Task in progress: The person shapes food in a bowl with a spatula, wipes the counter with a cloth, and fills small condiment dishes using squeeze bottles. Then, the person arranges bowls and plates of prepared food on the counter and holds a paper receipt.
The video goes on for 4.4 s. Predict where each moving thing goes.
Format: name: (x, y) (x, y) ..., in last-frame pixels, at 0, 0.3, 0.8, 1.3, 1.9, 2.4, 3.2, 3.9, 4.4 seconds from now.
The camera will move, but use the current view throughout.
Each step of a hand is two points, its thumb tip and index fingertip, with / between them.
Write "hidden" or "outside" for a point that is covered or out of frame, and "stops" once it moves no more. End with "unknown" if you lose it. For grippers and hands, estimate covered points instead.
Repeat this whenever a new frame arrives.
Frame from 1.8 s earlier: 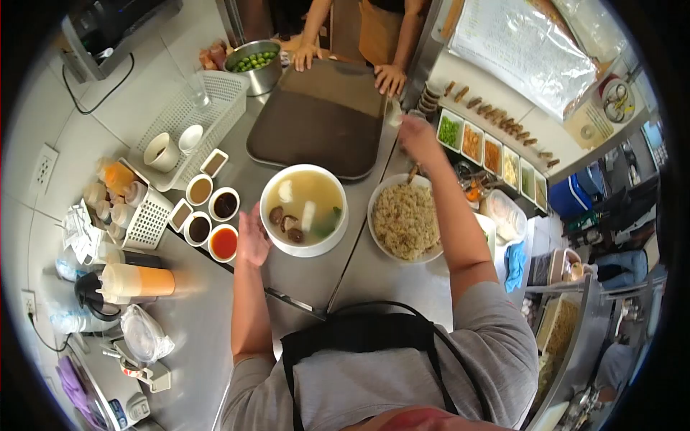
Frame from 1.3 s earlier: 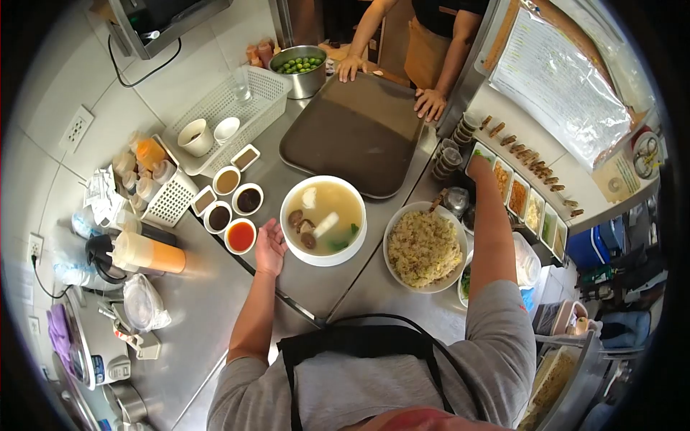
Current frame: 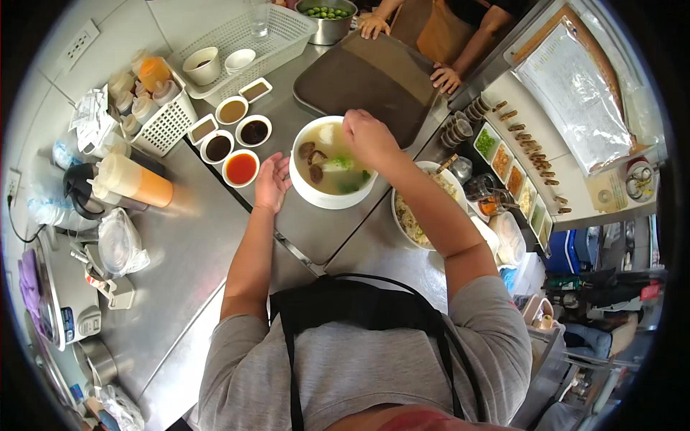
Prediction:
white bowl of fried rice: (425, 207) (425, 207) (425, 207) (425, 207) (425, 207) (425, 207) (425, 207) (413, 198) (416, 187)
left hand: (267, 159)/(281, 155) (269, 160)/(281, 155) (270, 159)/(281, 155) (270, 158)/(281, 155) (270, 158)/(281, 154) (270, 158)/(280, 154) (271, 160)/(281, 156) (287, 172)/(288, 164) (287, 170)/(287, 162)
right hand: (352, 135)/(343, 126) (378, 138)/(366, 121) (498, 157)/(499, 154) (498, 151)/(498, 150) (512, 133)/(512, 130) (361, 138)/(358, 130) (414, 248)/(407, 257) (419, 231)/(409, 228) (456, 244)/(436, 243)

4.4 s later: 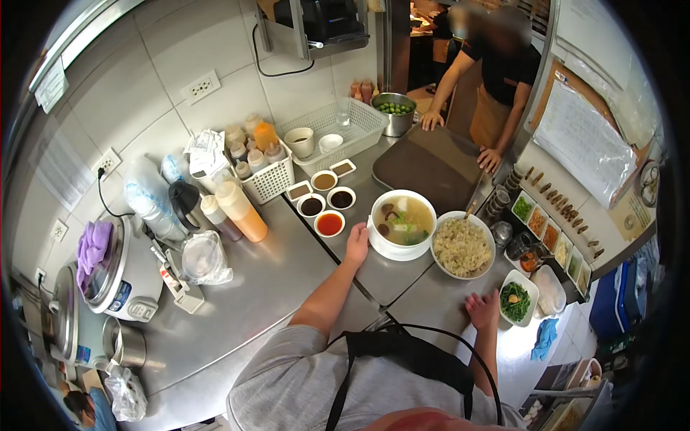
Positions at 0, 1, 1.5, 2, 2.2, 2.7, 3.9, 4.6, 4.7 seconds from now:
square white dish of leafy greens: (516, 300) (447, 302) (412, 284) stops
left hand: (366, 228)/(366, 223) (364, 229)/(362, 222) (363, 228)/(365, 223) (363, 229)/(363, 224) (362, 228)/(364, 223) (361, 227)/(362, 223) (205, 80)/(213, 82) outside outside
right hand: (498, 290)/(481, 293) (448, 335)/(441, 336) (425, 307)/(420, 322) (439, 237)/(441, 238) (436, 232)/(441, 231) (506, 234)/(526, 209) (466, 348)/(484, 338) stops

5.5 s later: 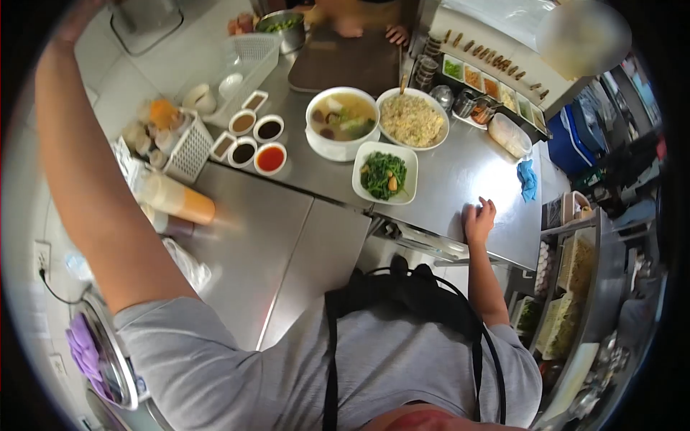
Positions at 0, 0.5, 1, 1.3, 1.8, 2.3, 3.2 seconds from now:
right hand: (472, 207)/(480, 199) (348, 232)/(337, 229) (316, 234)/(304, 236) (295, 244)/(286, 246) (310, 227)/(302, 230) (317, 231)/(309, 234) (319, 230)/(314, 231)

